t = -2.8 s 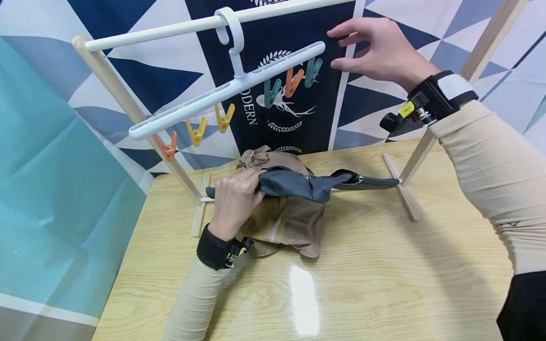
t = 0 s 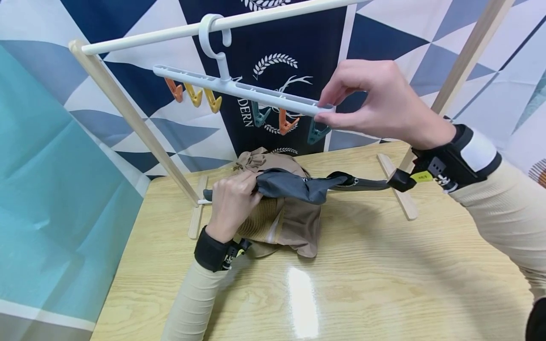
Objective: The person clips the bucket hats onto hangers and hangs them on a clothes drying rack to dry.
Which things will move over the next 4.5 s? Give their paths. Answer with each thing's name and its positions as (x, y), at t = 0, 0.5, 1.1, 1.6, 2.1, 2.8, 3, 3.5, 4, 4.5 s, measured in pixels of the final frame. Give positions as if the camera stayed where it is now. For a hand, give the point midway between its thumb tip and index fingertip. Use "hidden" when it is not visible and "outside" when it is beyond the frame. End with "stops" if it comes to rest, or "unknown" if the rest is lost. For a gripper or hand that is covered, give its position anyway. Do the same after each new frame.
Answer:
dark gray bucket hat: (297, 187) (297, 186) (296, 187) (296, 188) (296, 187) (297, 195) (298, 196) (296, 204) (295, 211) (297, 212)
left hand: (264, 185) (263, 186) (261, 187) (261, 188) (262, 187) (269, 177) (270, 177) (281, 190) (282, 201) (286, 207)
right hand: (330, 112) (321, 122) (322, 120) (319, 126) (319, 137) (319, 141) (323, 137) (332, 131) stops

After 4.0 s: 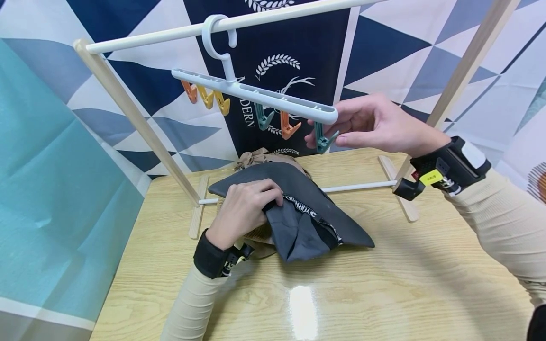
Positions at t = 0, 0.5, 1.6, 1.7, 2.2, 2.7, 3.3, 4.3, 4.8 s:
dark gray bucket hat: (297, 210) (300, 212) (305, 203) (305, 203) (309, 198) (311, 189) (314, 197) stops
left hand: (284, 200) (289, 207) (290, 190) (290, 189) (285, 182) (293, 169) (300, 179) stops
right hand: (332, 133) (332, 134) (330, 130) (330, 131) (329, 129) (331, 131) (327, 130) (324, 132) (321, 134)

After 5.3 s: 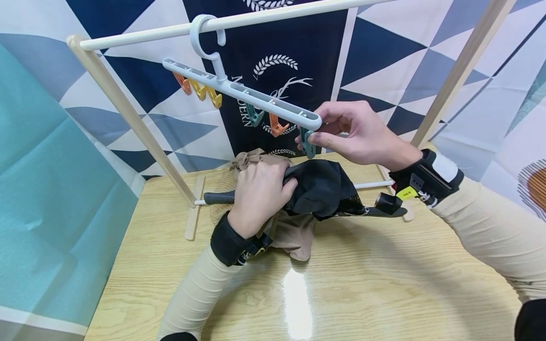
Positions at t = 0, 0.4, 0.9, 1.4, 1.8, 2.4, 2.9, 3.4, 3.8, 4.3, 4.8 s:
left hand: (297, 177) (299, 171) (298, 166) (298, 164) stops

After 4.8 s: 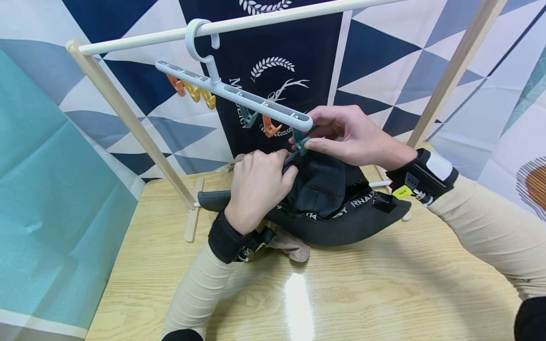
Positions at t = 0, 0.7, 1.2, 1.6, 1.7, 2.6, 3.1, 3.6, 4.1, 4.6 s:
left hand: (297, 162) (298, 165) (293, 173) (283, 174) (280, 176) (260, 185) (259, 187) stops
right hand: (311, 137) (311, 138) (312, 138) (314, 136) (314, 135) (316, 133) (320, 131) (354, 149) (372, 175) (377, 185)

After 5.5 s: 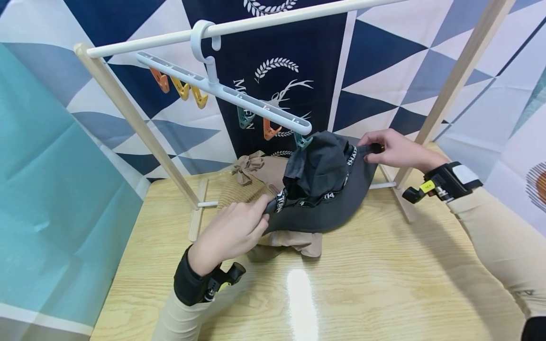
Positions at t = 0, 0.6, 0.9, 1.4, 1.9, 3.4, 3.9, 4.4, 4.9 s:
dark gray bucket hat: (321, 187) (328, 184) (332, 184) (325, 185) (323, 186) (323, 187) (325, 188) (323, 187) (317, 192)
left hand: (278, 210) (293, 218) (300, 219) (299, 213) (293, 207) (300, 204) (279, 194) (258, 182) (232, 175)
right hand: (371, 155) (369, 144) (368, 140) (360, 137) (374, 135) (368, 163) (364, 169) (361, 170) (375, 165)

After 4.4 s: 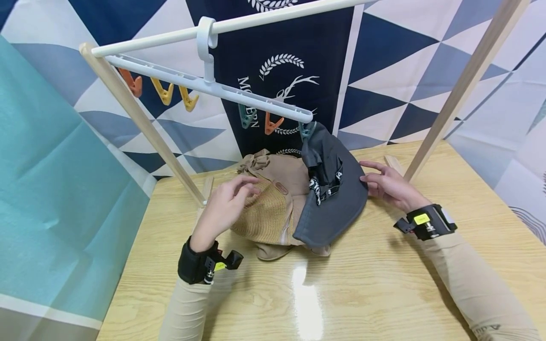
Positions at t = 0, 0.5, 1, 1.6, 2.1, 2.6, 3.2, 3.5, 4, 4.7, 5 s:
dark gray bucket hat: (329, 187) (320, 193) stops
straw hat with beige fabric brim and bow: (272, 203) (272, 203) (272, 203) (272, 203) (270, 202) (268, 200) (250, 192) (236, 191) (226, 184) (205, 181) (201, 177)
left hand: (263, 181) (236, 174) (237, 178) (248, 183) (252, 184) (251, 179) (235, 169) (223, 167) (206, 163) (188, 163) (179, 163)
right hand: (369, 169) (383, 164) (385, 160) (384, 161) stops

